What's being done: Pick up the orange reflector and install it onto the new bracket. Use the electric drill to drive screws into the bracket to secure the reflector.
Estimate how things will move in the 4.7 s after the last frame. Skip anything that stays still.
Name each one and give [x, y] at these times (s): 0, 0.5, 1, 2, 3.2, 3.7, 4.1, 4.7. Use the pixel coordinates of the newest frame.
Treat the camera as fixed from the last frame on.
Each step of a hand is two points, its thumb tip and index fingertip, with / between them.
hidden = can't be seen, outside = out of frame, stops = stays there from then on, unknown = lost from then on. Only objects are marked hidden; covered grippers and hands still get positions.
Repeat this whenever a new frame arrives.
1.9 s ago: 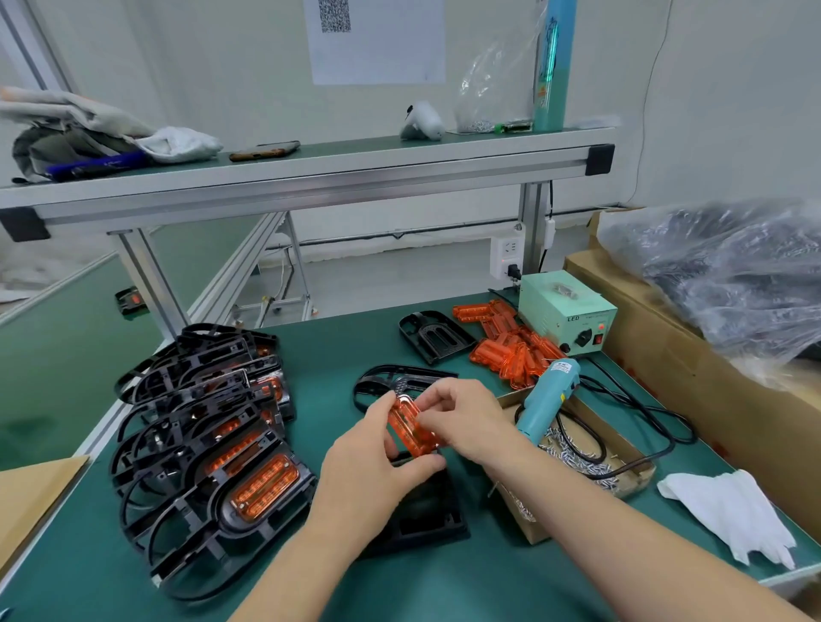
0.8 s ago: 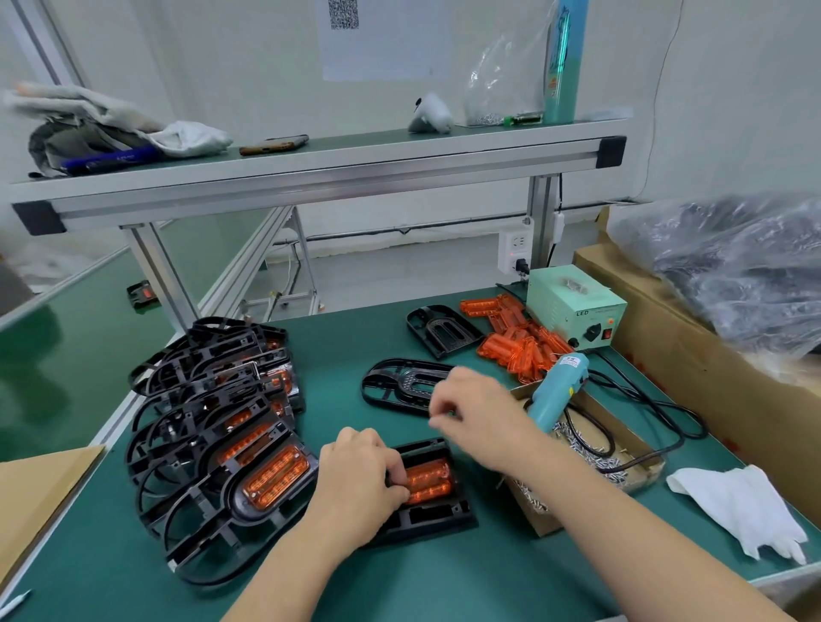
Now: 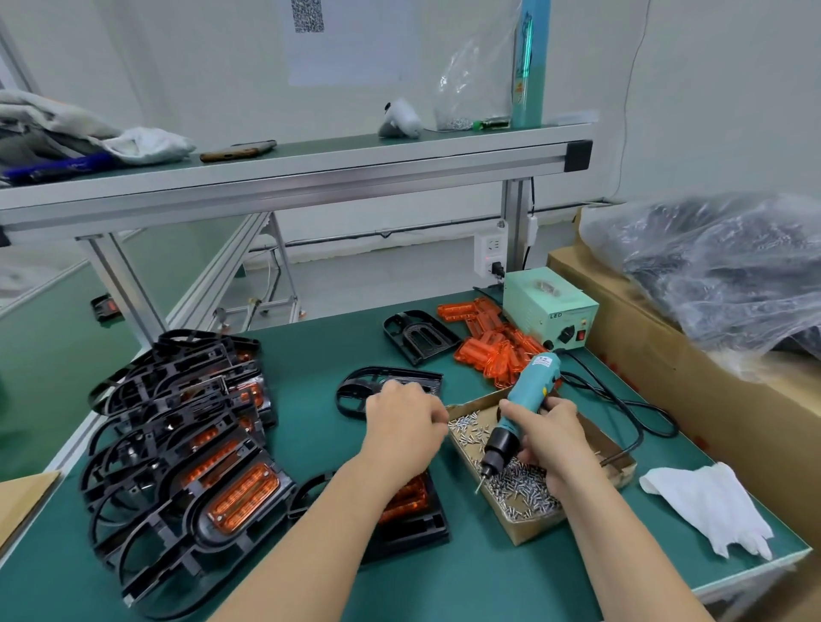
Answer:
teal electric screwdriver: [522, 408] [552, 397] [541, 380] [540, 364] [451, 369] [424, 369] [436, 373] [543, 319]
small silver screw: hidden hidden [474, 427] [434, 444] hidden hidden hidden hidden
left hand: [439, 411]/[450, 412] [464, 415]/[475, 416] [473, 428]/[470, 425] [435, 457]/[426, 453] [423, 532]/[397, 494] [424, 533]/[399, 500] [426, 534]/[396, 500] [459, 438]/[465, 432]
right hand: [498, 399]/[536, 399] [529, 371]/[526, 379] [531, 338]/[510, 350] [513, 332]/[524, 337] [410, 366]/[425, 366] [388, 375]/[409, 385] [395, 379]/[408, 386] [504, 303]/[515, 322]

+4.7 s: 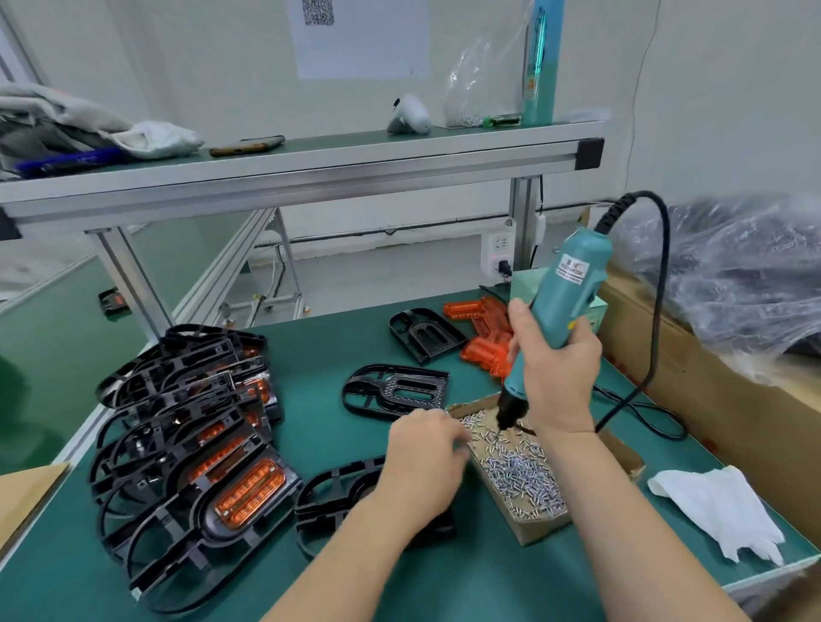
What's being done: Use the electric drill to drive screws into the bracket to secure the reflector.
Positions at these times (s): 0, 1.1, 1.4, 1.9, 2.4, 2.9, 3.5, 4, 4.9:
teal electric screwdriver: [554, 318] [595, 333] [577, 340] [548, 344] [533, 332] [523, 336] [505, 341] [454, 314] [354, 365]
small silver screw: hidden hidden hidden hidden [415, 430] [409, 430] [393, 429] [372, 448] hidden
left hand: [466, 437]/[472, 431] [477, 419]/[491, 413] [437, 435]/[432, 391] [397, 459]/[399, 436] [402, 446]/[400, 430] [405, 443]/[404, 432] [388, 442]/[379, 418] [394, 532]/[345, 414] [386, 538]/[358, 444]
right hand: [515, 302]/[525, 321] [565, 306]/[572, 323] [551, 307]/[555, 320] [519, 309]/[525, 324] [507, 294]/[516, 309] [498, 300]/[503, 316] [479, 305]/[490, 314] [414, 296]/[431, 307] [314, 366]/[331, 377]

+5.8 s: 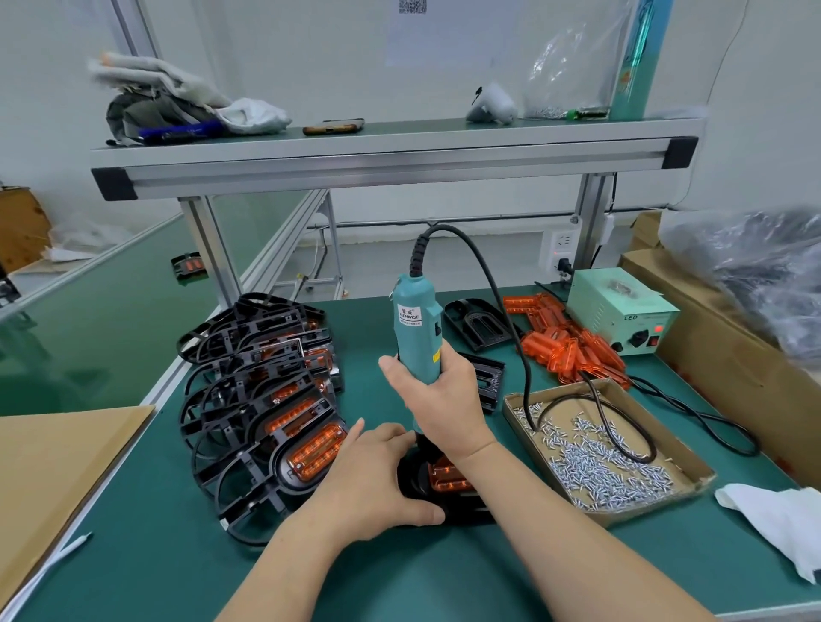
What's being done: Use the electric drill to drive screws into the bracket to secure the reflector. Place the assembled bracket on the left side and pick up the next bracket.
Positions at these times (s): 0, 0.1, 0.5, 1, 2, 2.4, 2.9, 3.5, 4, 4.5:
teal electric screwdriver: [418, 346] [426, 345] [462, 295] [580, 364] [569, 409] stops
orange reflector: [453, 476] [455, 475] [463, 474] [463, 473] [469, 471] [457, 448] [369, 464] [327, 451] [300, 446] [308, 455]
black plastic bracket: [423, 483] [425, 482] [432, 481] [434, 480] [443, 479] [433, 458] [343, 480] [296, 468] [270, 462] [272, 469]
left hand: [447, 508]/[426, 427] [447, 508]/[423, 424] [449, 509]/[418, 419] [449, 513]/[419, 422] [489, 520]/[459, 398] [487, 495]/[437, 386] [397, 529]/[342, 433] [336, 519]/[322, 434] [321, 477]/[304, 439] [341, 508]/[315, 443]
right hand: [383, 359]/[400, 365] [387, 356]/[406, 365] [415, 295]/[431, 310] [560, 326]/[565, 339] [564, 376]/[608, 372] stops

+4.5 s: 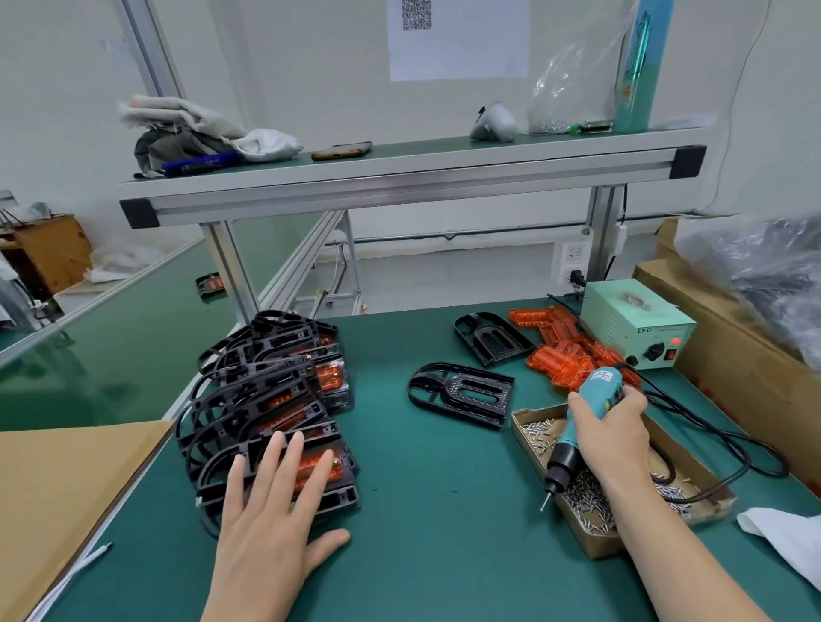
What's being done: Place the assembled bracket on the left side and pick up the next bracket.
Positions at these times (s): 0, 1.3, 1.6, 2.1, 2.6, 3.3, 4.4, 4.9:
orange reflector: [316, 471] [319, 502] stops
black plastic bracket: [280, 483] [295, 524] stops
black plastic bracket: [462, 394] [468, 385] [461, 389] [450, 435] [456, 524] stops
left hand: [346, 524]/[322, 458] [437, 406]/[449, 393] [440, 409]/[453, 397] [453, 398]/[443, 402] [457, 467]/[466, 469] [467, 467]/[467, 461] [457, 461]/[460, 459] [455, 456]/[459, 453]
right hand: [574, 392]/[620, 390] [570, 392]/[620, 384] [569, 393]/[624, 382] [572, 392]/[621, 386] [568, 348]/[575, 338] [555, 365]/[558, 354] [561, 359]/[555, 347] [553, 359]/[547, 352]

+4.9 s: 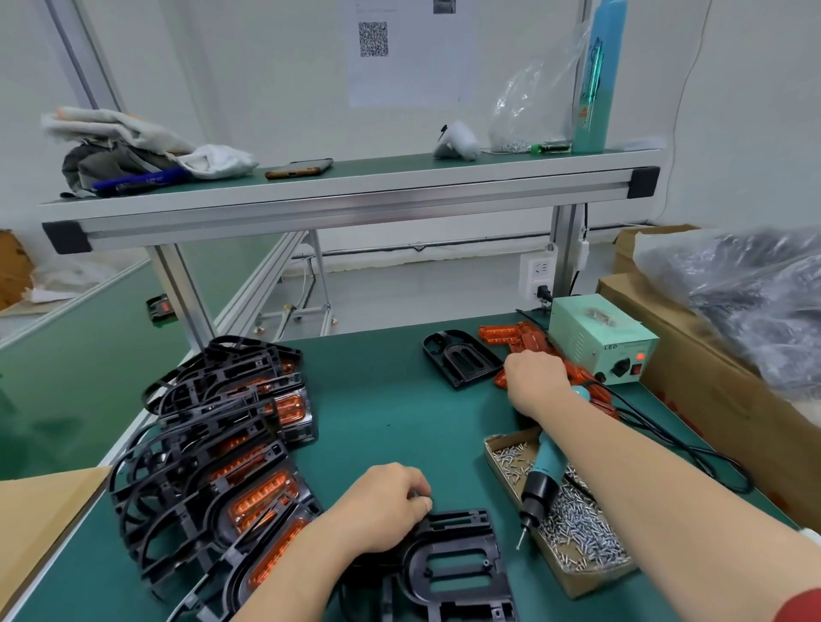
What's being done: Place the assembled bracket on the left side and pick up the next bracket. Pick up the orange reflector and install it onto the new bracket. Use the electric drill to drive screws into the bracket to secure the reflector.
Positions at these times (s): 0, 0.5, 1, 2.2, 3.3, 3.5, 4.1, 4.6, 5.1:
teal electric screwdriver: [550, 462] [550, 462] [550, 462] [556, 452] [616, 429] [620, 426] [624, 422] [618, 406] [595, 391]
orange reflector: hidden [470, 426] [441, 515] [469, 592] hidden hidden [469, 593] stops
small silver screw: hidden hidden hidden hidden hidden hidden hidden [535, 490] [482, 495]
left hand: [427, 491]/[431, 486] [424, 496]/[427, 492] [430, 514]/[426, 452] [426, 519]/[441, 523] [549, 506]/[535, 492] [547, 509]/[534, 489] [565, 503]/[562, 505] [516, 502]/[535, 479] [476, 509]/[475, 456]
right hand: [524, 379]/[517, 371] [484, 407]/[464, 409] [460, 474]/[451, 477] [534, 431]/[580, 427] [604, 376]/[574, 391] [604, 373]/[582, 386] [606, 374]/[592, 386] [598, 359]/[591, 372] [564, 351]/[573, 361]

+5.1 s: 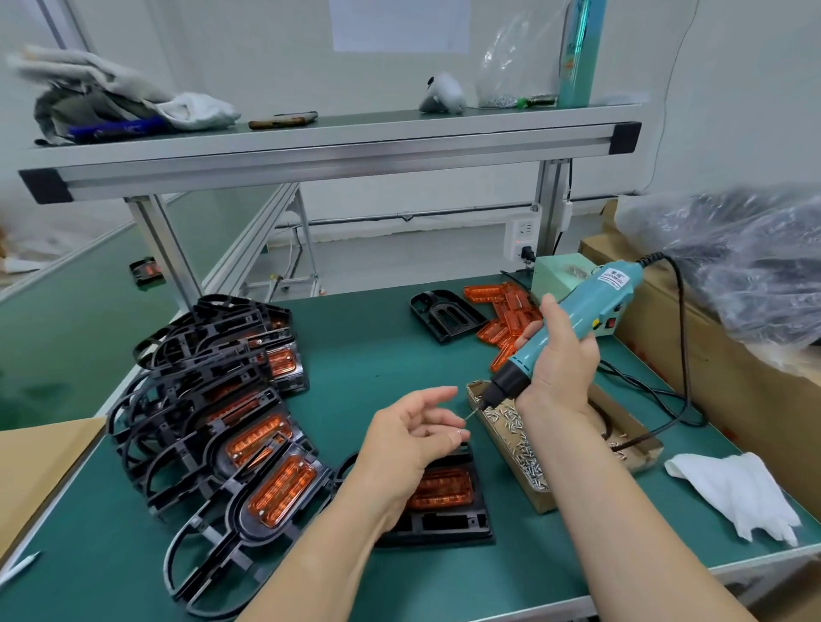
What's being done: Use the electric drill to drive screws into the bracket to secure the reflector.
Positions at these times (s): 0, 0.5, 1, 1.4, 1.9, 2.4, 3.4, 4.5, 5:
teal electric screwdriver: [567, 328] [556, 330] [555, 336] [540, 339] [520, 353] [479, 358] [586, 303] [622, 304] [632, 302]
orange reflector: [441, 489] [441, 489] [441, 489] [443, 488] [445, 491] [446, 490] hidden [460, 493] [460, 493]
left hand: [458, 439]/[457, 393] [455, 441]/[449, 397] [445, 444]/[464, 408] [464, 492]/[446, 429] [469, 520]/[457, 475] [468, 514]/[455, 476] [534, 444]/[517, 436] [507, 414]/[507, 416] [510, 398]/[516, 391]
right hand: [542, 297]/[550, 307] [528, 300]/[535, 311] [525, 312]/[535, 324] [500, 326]/[514, 335] [477, 346]/[492, 347] [445, 367]/[464, 376] [552, 287]/[558, 306] [589, 280]/[599, 293] [599, 274]/[608, 290]

